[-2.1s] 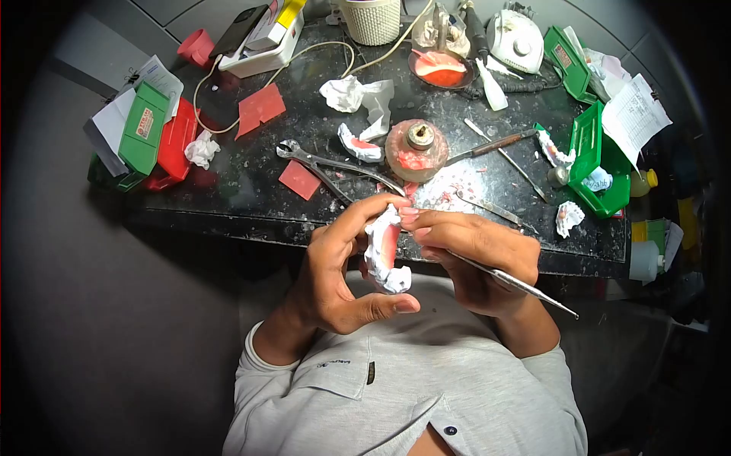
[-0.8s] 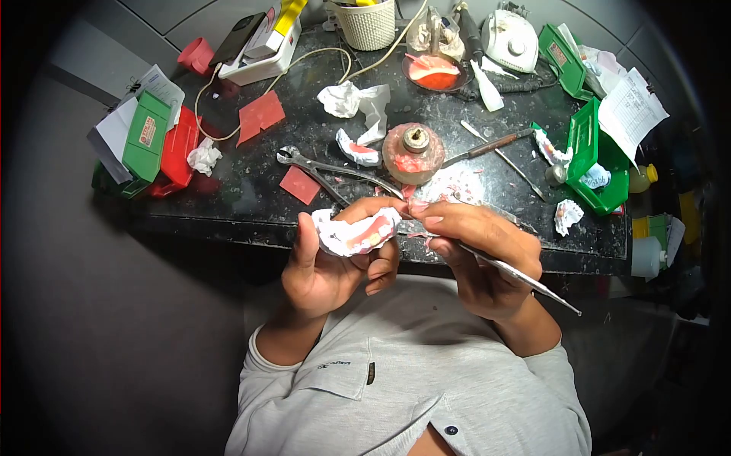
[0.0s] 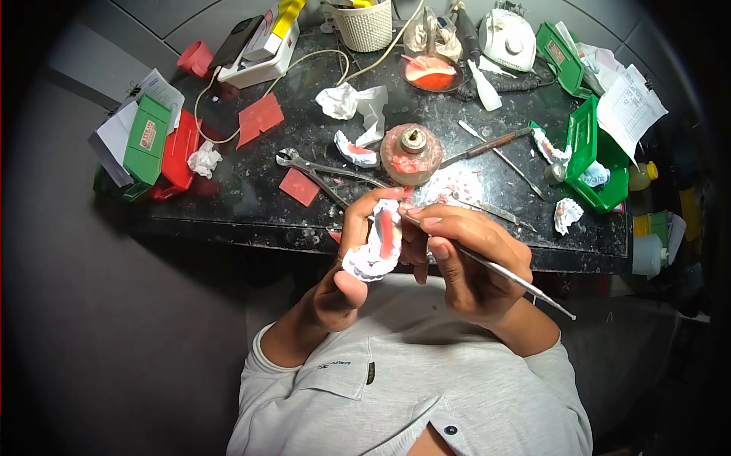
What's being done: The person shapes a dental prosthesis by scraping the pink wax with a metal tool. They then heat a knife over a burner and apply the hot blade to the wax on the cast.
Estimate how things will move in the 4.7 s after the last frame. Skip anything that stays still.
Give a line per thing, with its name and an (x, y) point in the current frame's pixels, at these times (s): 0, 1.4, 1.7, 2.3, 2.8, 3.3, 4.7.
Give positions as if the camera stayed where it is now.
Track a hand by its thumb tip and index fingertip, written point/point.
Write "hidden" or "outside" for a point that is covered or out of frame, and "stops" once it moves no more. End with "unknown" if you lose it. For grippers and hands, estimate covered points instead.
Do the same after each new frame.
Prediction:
white dental cast with pink wax and teeth: (377, 242) (384, 237) (384, 239) (381, 238) (374, 231) (361, 219) (377, 218)
thin metal wax carver: (493, 266) (527, 221) (536, 226) (576, 173) (503, 168) (498, 190) (504, 190)
flat-handled steel scalpel: (496, 211) (496, 211) (496, 211) (496, 211) (496, 211) (496, 211) (476, 245)
left hand: (335, 282)/(391, 174) (383, 296)/(374, 176) (388, 285)/(378, 176) (404, 292)/(362, 176) (414, 277)/(353, 187) (409, 247)/(334, 180) (395, 235)/(372, 183)
right hand: (428, 238)/(429, 216) (493, 204)/(486, 186) (484, 192)/(484, 181) (535, 156)/(531, 156) (528, 182)/(543, 183) (517, 212)/(521, 210) (445, 235)/(454, 206)

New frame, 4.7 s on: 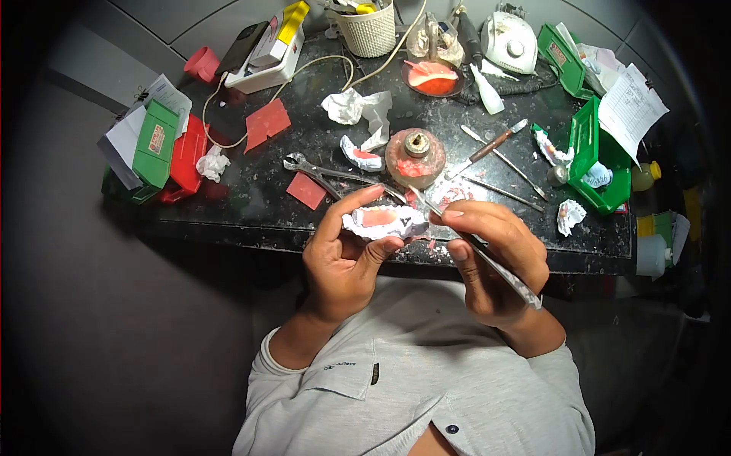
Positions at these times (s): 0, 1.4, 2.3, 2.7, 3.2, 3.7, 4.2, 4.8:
white dental cast with pink wax and teeth: (382, 221) (376, 232) (378, 231) (379, 231) (380, 235) (379, 244) stops
flat-handled steel scalpel: (477, 246) (465, 300) (465, 304) (464, 304) (506, 240) (477, 242) stops
left hand: (399, 237)/(377, 187) (397, 246)/(372, 194) (400, 245)/(375, 191) (400, 245)/(376, 190) (384, 233)/(357, 166) (359, 237)/(366, 186) (361, 241)/(374, 189) (356, 240)/(374, 192)
right hand: (447, 237)/(456, 209) (417, 262)/(415, 242) (424, 263)/(421, 243) (425, 262)/(422, 242) (452, 225)/(459, 208) (430, 243)/(417, 230) unknown

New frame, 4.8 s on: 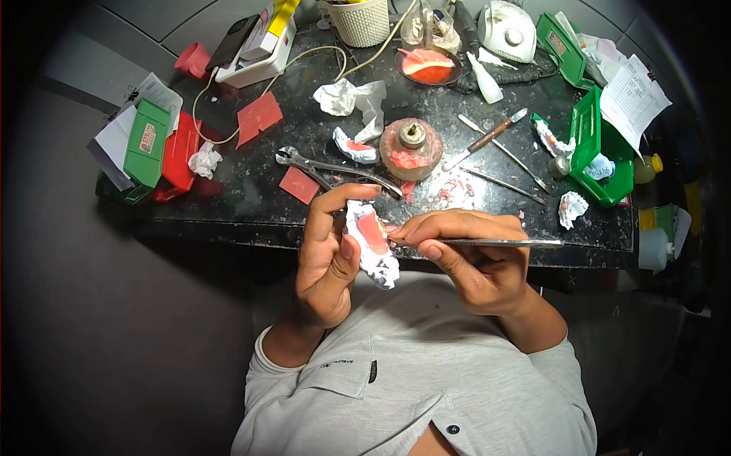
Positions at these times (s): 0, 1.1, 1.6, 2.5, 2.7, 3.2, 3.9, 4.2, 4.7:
flat-handled steel scalpel: (474, 242) (522, 242) (485, 315) (486, 314) (483, 310) (488, 252) (480, 252) (476, 251) (519, 218)
left hand: (348, 237)/(367, 185) (385, 246)/(344, 204) (383, 272)/(337, 234) (381, 278)/(339, 234) (381, 274)/(341, 232) (328, 238)/(365, 184) (323, 232)/(373, 187) (325, 236)/(375, 189) (355, 240)/(338, 186)
right hand: (420, 242)/(409, 229) (465, 233)/(468, 217) (422, 277)/(418, 256) (418, 281)/(417, 255) (419, 276)/(417, 250) (438, 242)/(433, 228) unknown

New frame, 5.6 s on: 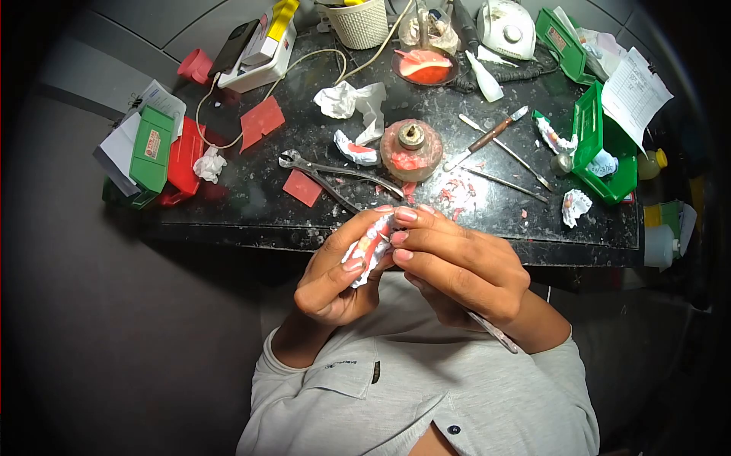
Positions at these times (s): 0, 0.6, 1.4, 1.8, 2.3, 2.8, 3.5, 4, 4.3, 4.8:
white dental cast with pink wax and teeth: (370, 249) (372, 244) (377, 237) (365, 241) (365, 245) (364, 246) (363, 245) (363, 246) (364, 245) (379, 233)
flat-handled steel scalpel: (468, 312) (468, 308) (462, 301) (483, 234) (469, 245) (470, 244) (469, 245) (469, 244) (478, 233) (525, 257)
left hand: (395, 251)/(369, 246) (393, 249)/(360, 245) (393, 248)/(361, 237) (346, 245)/(343, 184) (344, 245)/(342, 181) (343, 245)/(340, 182) (342, 244)/(342, 181) (341, 247)/(344, 182) (339, 241)/(344, 183) (385, 247)/(351, 196)
right hand: (415, 263)/(401, 244) (418, 258)/(407, 241) (419, 256)/(412, 231) (430, 234)/(424, 218) (417, 244)/(408, 233) (419, 243)/(407, 233) (418, 247)/(407, 235) (417, 249)/(408, 239) (428, 240)/(421, 226) (460, 240)/(461, 216)

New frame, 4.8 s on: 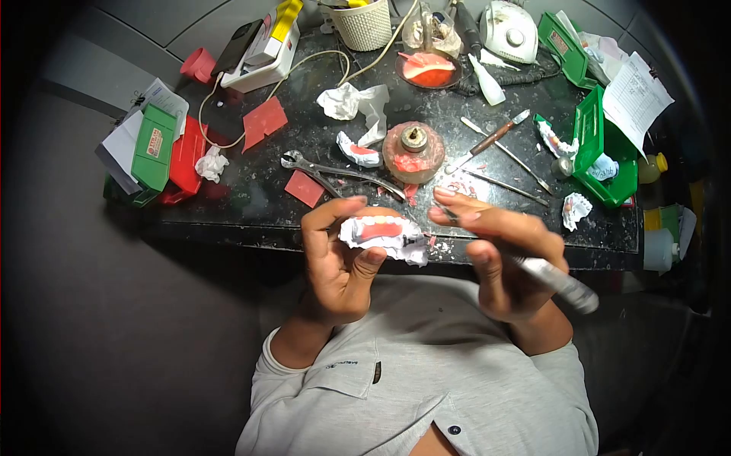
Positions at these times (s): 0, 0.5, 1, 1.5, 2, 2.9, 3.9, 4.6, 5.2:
white dental cast with pink wax and teeth: (382, 235) (370, 242) (371, 243) (372, 243) (372, 243) (373, 240) (367, 261) stops
flat-handled steel scalpel: (525, 260) (456, 315) (459, 317) (461, 314) (461, 311) (460, 305) (474, 275) (477, 272) (465, 282)
left hand: (387, 248)/(354, 198) (401, 268)/(355, 228) unknown
right hand: (461, 242)/(463, 218) (405, 283)/(396, 261) (403, 288)/(396, 261) (402, 280)/(400, 262) (405, 278)/(400, 255) (410, 265)/(405, 242) (415, 256)/(415, 234) stops

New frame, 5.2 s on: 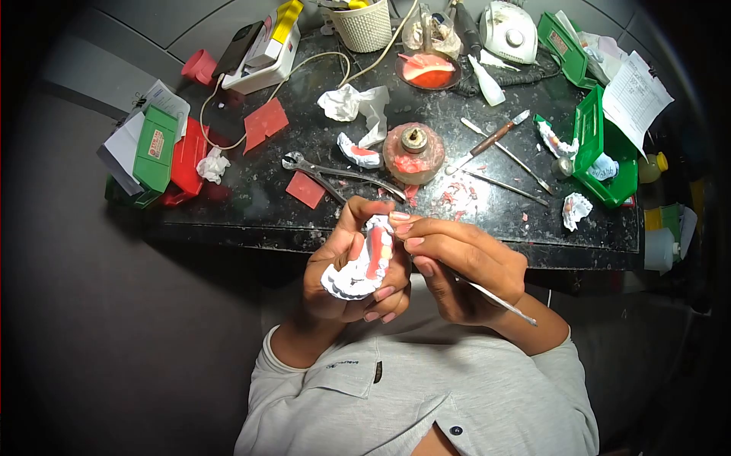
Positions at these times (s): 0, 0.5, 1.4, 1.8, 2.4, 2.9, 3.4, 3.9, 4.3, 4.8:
white dental cast with pink wax and teeth: (365, 262) (384, 233) (372, 216) (352, 218) (347, 213) (365, 219) (399, 233) (410, 231) (413, 233) (415, 236)
flat-handled steel scalpel: (466, 282) (514, 231) (511, 223) (504, 223) (505, 224) (495, 250) (478, 242) (489, 234) (483, 229) (486, 240)
left hand: (343, 226)/(380, 196) (354, 215)/(374, 180) (347, 203)/(359, 168) (322, 201)/(362, 163) (274, 199)/(357, 158) (288, 194)/(401, 173) (315, 215)/(391, 176) (385, 245)/(367, 209) (397, 254)/(375, 231) (391, 257)/(405, 256)
right hand: (414, 251)/(414, 235) (482, 206)/(474, 189) (463, 191)/(466, 176) (457, 191)/(462, 178) (458, 193)/(463, 179) (453, 205)/(452, 181) (428, 242)/(430, 213) (441, 229)/(442, 205) (442, 220)/(437, 194) (446, 230)/(443, 207)

